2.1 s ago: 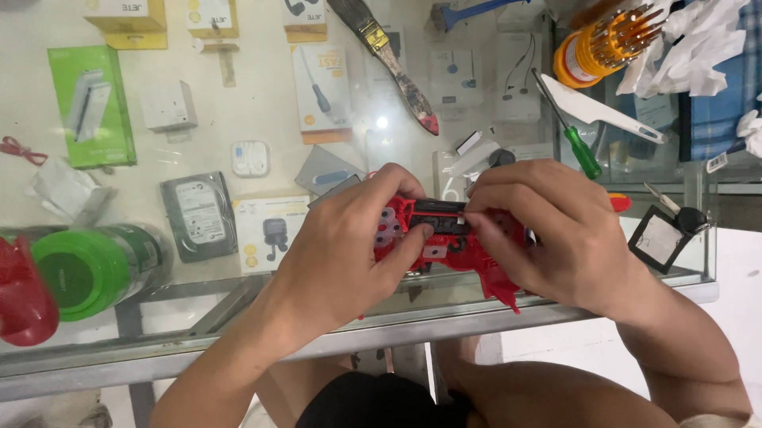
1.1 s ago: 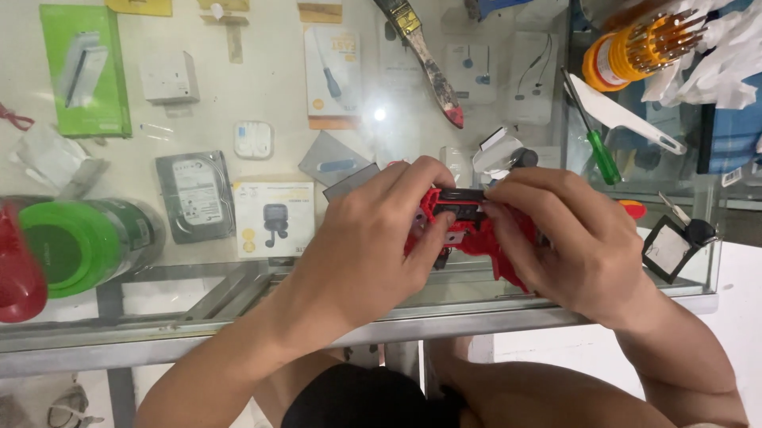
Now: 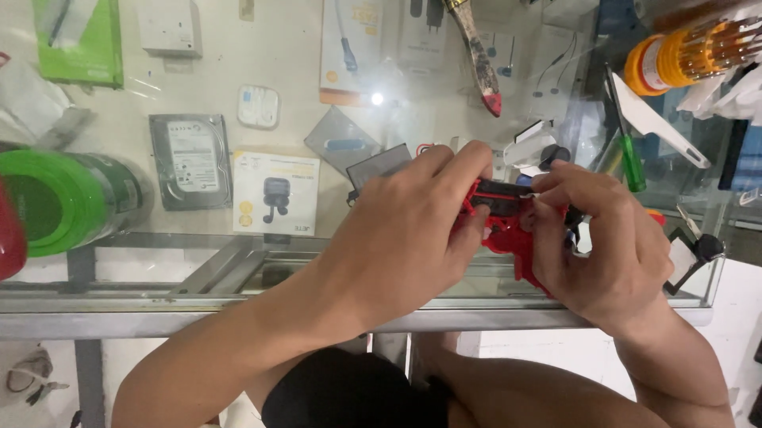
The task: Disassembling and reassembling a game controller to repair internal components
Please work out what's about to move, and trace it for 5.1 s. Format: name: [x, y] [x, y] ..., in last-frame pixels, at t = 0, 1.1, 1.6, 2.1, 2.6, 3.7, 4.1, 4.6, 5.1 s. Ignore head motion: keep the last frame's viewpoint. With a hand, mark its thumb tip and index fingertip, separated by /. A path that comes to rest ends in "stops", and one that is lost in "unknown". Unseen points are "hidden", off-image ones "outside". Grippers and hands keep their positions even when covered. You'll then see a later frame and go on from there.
red controller front shell with black touchpad: [506, 222] [545, 217] [538, 221] [527, 208] [547, 228] [534, 241] [532, 241] [533, 236] [527, 230]
left hand: [479, 209]/[478, 187] [519, 204]/[536, 184] [518, 207]/[533, 174] [506, 196]/[517, 162] [508, 201]/[534, 179] [513, 226]/[532, 199] [515, 226]/[532, 199] [512, 223]/[532, 196] [494, 217]/[530, 186]
right hand: [556, 191]/[559, 197] [576, 210]/[572, 175] [568, 223]/[558, 166] [572, 210]/[567, 154] [604, 251]/[610, 196] [577, 216]/[581, 212] [571, 212]/[579, 210] [578, 230]/[573, 204] [569, 237]/[554, 189]

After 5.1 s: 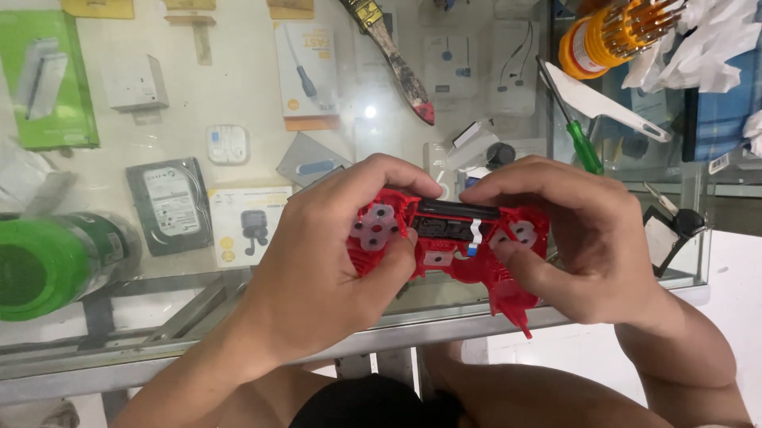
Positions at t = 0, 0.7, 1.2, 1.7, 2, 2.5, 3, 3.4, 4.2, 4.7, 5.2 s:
red controller front shell with black touchpad: [449, 241] [456, 240] [457, 240] [459, 237] [458, 241] [464, 245] [463, 243] [472, 249] [480, 279] [481, 273] [459, 211]
left hand: [404, 235]/[436, 199] [404, 243]/[436, 201] [414, 243]/[439, 205] [423, 239]/[436, 208] [423, 235]/[434, 214] [424, 246]/[438, 205] [424, 246]/[430, 205] [429, 255]/[442, 241] [460, 388]/[452, 392] [449, 347]/[446, 344] [393, 198]/[375, 160]
right hand: [501, 241]/[477, 195] [495, 227]/[484, 191] [494, 228]/[486, 193] [495, 223]/[487, 190] [496, 233]/[486, 200] [503, 236]/[496, 196] [503, 235]/[497, 201] [512, 239]/[522, 217] [539, 295]/[543, 269] [532, 305]/[543, 260] [704, 280]/[679, 204]

